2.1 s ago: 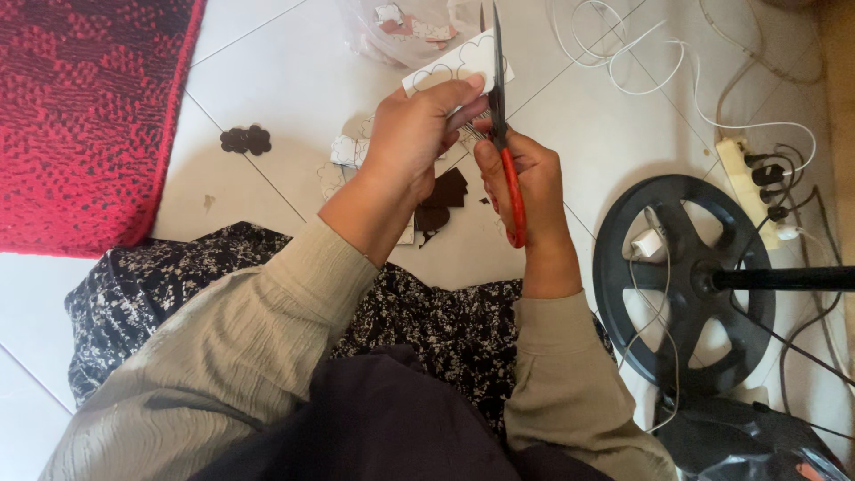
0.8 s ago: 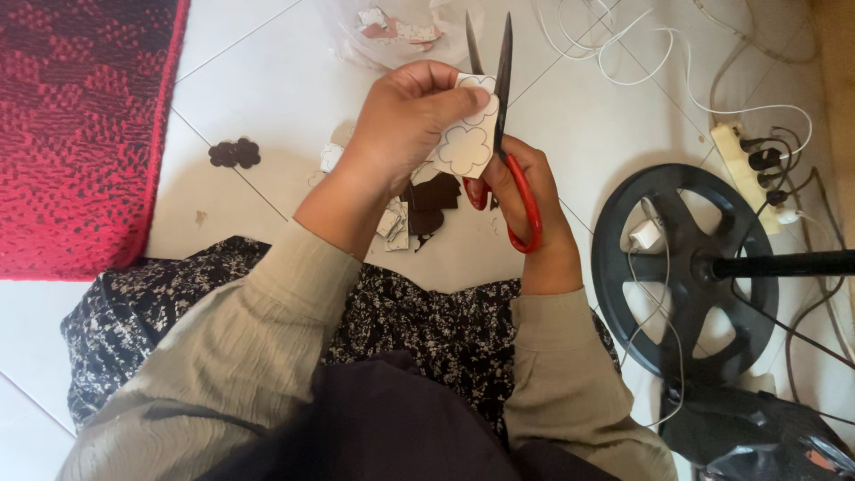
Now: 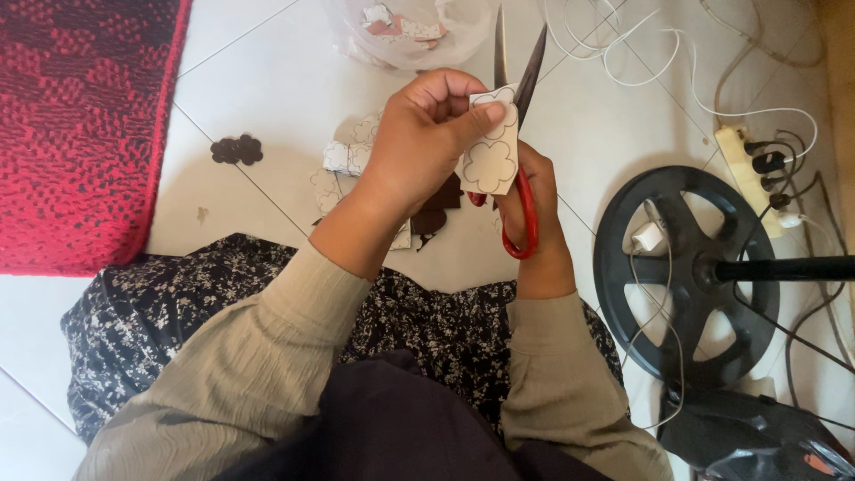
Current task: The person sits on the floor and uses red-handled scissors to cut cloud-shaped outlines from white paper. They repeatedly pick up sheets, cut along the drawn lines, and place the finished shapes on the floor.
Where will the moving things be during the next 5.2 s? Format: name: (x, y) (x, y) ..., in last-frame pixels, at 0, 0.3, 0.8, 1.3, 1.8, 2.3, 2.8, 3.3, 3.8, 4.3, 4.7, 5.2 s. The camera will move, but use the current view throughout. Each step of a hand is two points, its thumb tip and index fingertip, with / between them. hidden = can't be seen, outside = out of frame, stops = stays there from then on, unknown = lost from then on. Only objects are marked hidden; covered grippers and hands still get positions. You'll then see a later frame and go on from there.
red-handled scissors: (517, 134) (520, 123) (520, 135) (517, 144) (507, 154) (501, 149) (501, 150) (499, 149) (509, 159) (521, 132) stops
white paper piece with two cloud outlines: (490, 142) (506, 147) (493, 144) (487, 155) (479, 154) (471, 113) (466, 106) (465, 104) (479, 156) (504, 158) stops
left hand: (497, 107)/(490, 102) (501, 113)/(492, 116) (493, 113)/(483, 109) (489, 123)/(482, 113) (490, 124)/(480, 113) (488, 115)/(484, 95) (483, 114)/(470, 80) (479, 110)/(463, 83) (489, 125)/(485, 120) (502, 127)/(494, 133) stops
right hand: (482, 165)/(474, 163) (487, 163)/(478, 155) (482, 173)/(472, 156) (483, 178)/(474, 164) (478, 183)/(468, 169) (478, 182)/(473, 159) (478, 185)/(476, 155) (477, 183)/(472, 142) (479, 190)/(470, 165) (493, 162)/(476, 137) (485, 159)/(478, 136) (486, 156)/(477, 141)

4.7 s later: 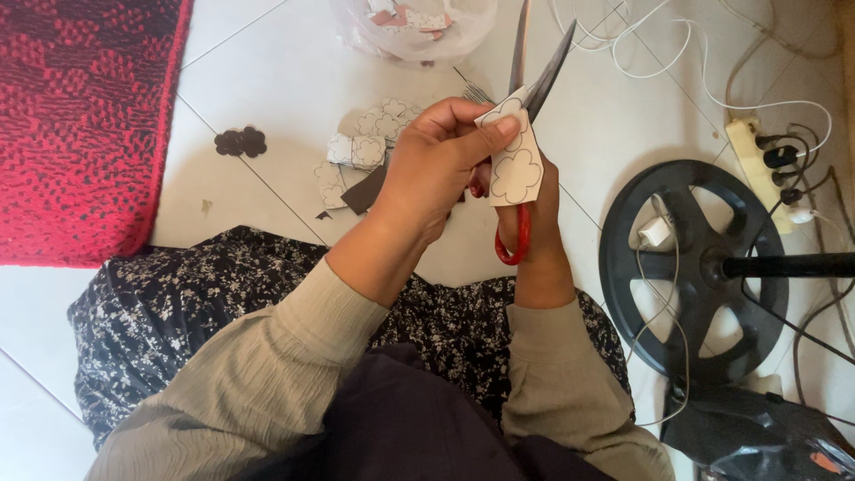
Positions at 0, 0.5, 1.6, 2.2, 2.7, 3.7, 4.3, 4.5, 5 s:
red-handled scissors: (526, 123) (524, 121) (515, 133) (509, 147) (507, 150) (497, 151) (509, 137) (510, 133) (498, 136)
white paper piece with two cloud outlines: (512, 150) (508, 148) (487, 147) (472, 146) (461, 148) (438, 142) (463, 92) (465, 80) (452, 75)
left hand: (507, 120)/(500, 124) (505, 118)/(495, 126) (490, 110)/(476, 119) (485, 111)/(472, 113) (482, 113)/(471, 116) (466, 118)/(462, 113) (440, 76)/(463, 76) (494, 112)/(497, 106) (483, 87)/(489, 90)
right hand: (490, 151)/(484, 127) (492, 148)/(482, 132) (478, 177)/(478, 141) (483, 170)/(475, 146) (487, 183)/(481, 173) (485, 189)/(475, 162) (487, 161)/(482, 141) (486, 155)/(481, 135) (475, 157)/(469, 139)

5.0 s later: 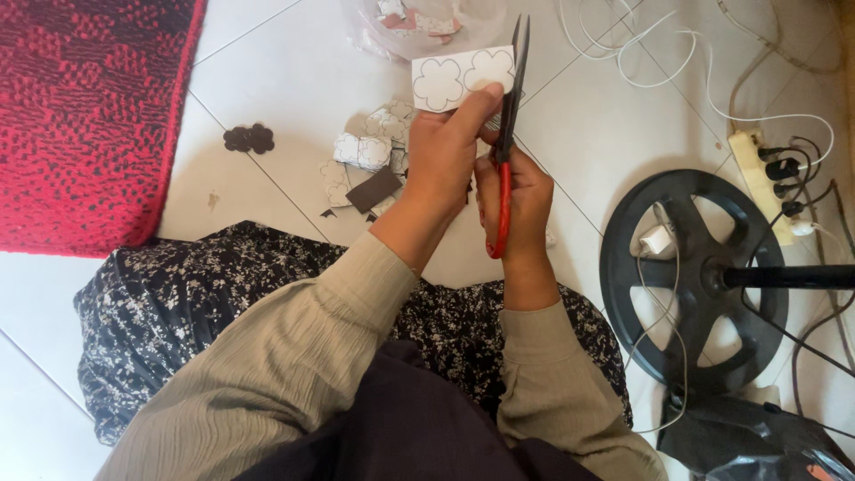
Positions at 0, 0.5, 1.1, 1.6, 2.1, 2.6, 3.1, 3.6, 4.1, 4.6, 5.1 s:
red-handled scissors: (505, 139) (507, 140) (504, 143) (501, 147) (499, 150) stops
white paper piece with two cloud outlines: (462, 77) (464, 80) (456, 74) (451, 65) (450, 62) (455, 58) (462, 83) (460, 88) (458, 102) (459, 114) (466, 123)
left hand: (493, 91)/(498, 93) (493, 97)/(501, 105) (484, 97)/(492, 89) (476, 97)/(483, 90) (469, 99)/(479, 96) (469, 94)/(476, 96) (488, 108)/(492, 106) (484, 112)/(488, 110) (475, 111)/(466, 96) (480, 123)/(465, 114) (485, 127)/(463, 136)
right hand: (482, 160)/(477, 142) (483, 162)/(477, 141) (481, 168)/(476, 146) (481, 177)/(477, 150) (481, 181)/(476, 155) (482, 186)/(473, 160) (488, 185)/(476, 151) (488, 187)/(477, 154) (490, 189)/(475, 158) (483, 191)/(470, 167) (482, 188)/(473, 178)

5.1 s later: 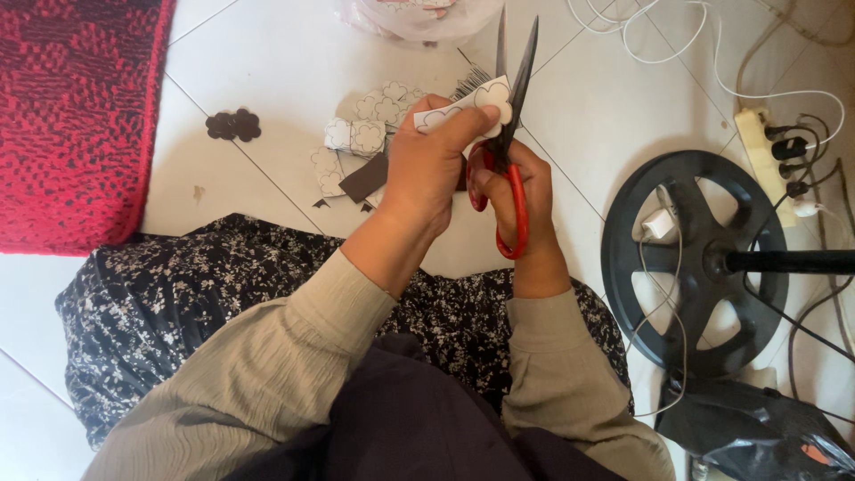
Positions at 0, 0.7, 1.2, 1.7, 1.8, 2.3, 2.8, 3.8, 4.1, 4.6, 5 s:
white paper piece with two cloud outlines: (466, 106) (471, 107) (470, 105) (458, 93) (456, 91) (451, 86) (450, 79) (451, 70) (446, 69) (460, 42) (468, 28)
left hand: (486, 110)/(462, 120) (491, 106)/(468, 118) (491, 105)/(467, 117) (478, 99)/(454, 102) (478, 98)/(451, 99) (470, 95)/(446, 86) (468, 97)/(447, 77) (468, 95)/(460, 65) (462, 98)/(465, 62) (466, 59)/(473, 64) (486, 60)/(491, 67)
right hand: (483, 175)/(473, 165) (481, 162)/(478, 162) (481, 158)/(474, 162) (480, 165)/(474, 134) (480, 165)/(473, 135) (481, 169)/(472, 137) (481, 174)/(472, 141) (478, 176)/(471, 142) (480, 178)/(469, 148) (482, 163)/(476, 140) (481, 163)/(475, 135)

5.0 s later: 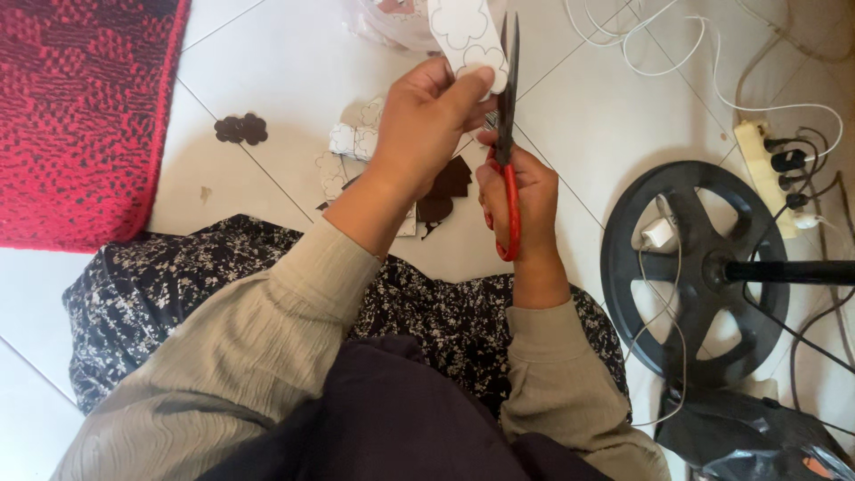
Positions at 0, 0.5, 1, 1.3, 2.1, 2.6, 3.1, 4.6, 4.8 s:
white paper piece with two cloud outlines: (470, 39) (478, 48) (479, 49) (482, 50) (491, 51) (494, 64) stops
left hand: (488, 70)/(493, 77) (488, 78)/(488, 90) (481, 80)/(480, 92) (475, 84)/(469, 96) (473, 89)/(449, 102) (473, 112)/(462, 124) (479, 110)/(468, 122) (508, 115)/(501, 105) (502, 104)/(501, 88)
right hand: (481, 169)/(477, 142) (482, 173)/(476, 143) (482, 179)/(475, 147) (481, 186)/(473, 151) (480, 191)/(469, 161) (478, 197)/(467, 152) (481, 195)/(469, 155) (499, 182)/(488, 166) (497, 183)/(485, 163)

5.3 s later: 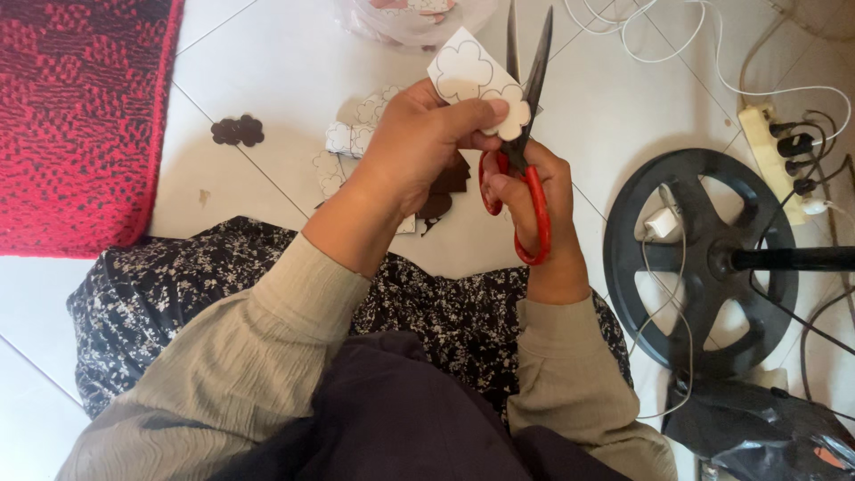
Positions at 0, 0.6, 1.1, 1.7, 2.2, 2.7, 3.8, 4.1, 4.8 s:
red-handled scissors: (518, 144) (520, 144) (518, 144) (510, 145) (508, 144) (501, 145) stops
white paper piece with two cloud outlines: (478, 84) (484, 97) (476, 83) (470, 76) (466, 73) (461, 73) (482, 61) (481, 60) (488, 65)
left hand: (497, 106)/(493, 100) (506, 113)/(503, 101) (495, 108)/(494, 94) (483, 102)/(487, 76) (481, 99)/(482, 79) (468, 101)/(476, 81) (481, 88)/(480, 86) (484, 90)/(479, 87) (489, 99)/(479, 98)
right hand: (498, 179)/(486, 159) (500, 171)/(488, 155) (497, 178)/(492, 166) (489, 180)/(485, 171) (489, 175)/(482, 156) (483, 185)/(473, 145) (477, 176)/(468, 159) (474, 177)/(465, 152) (480, 181)/(471, 158)

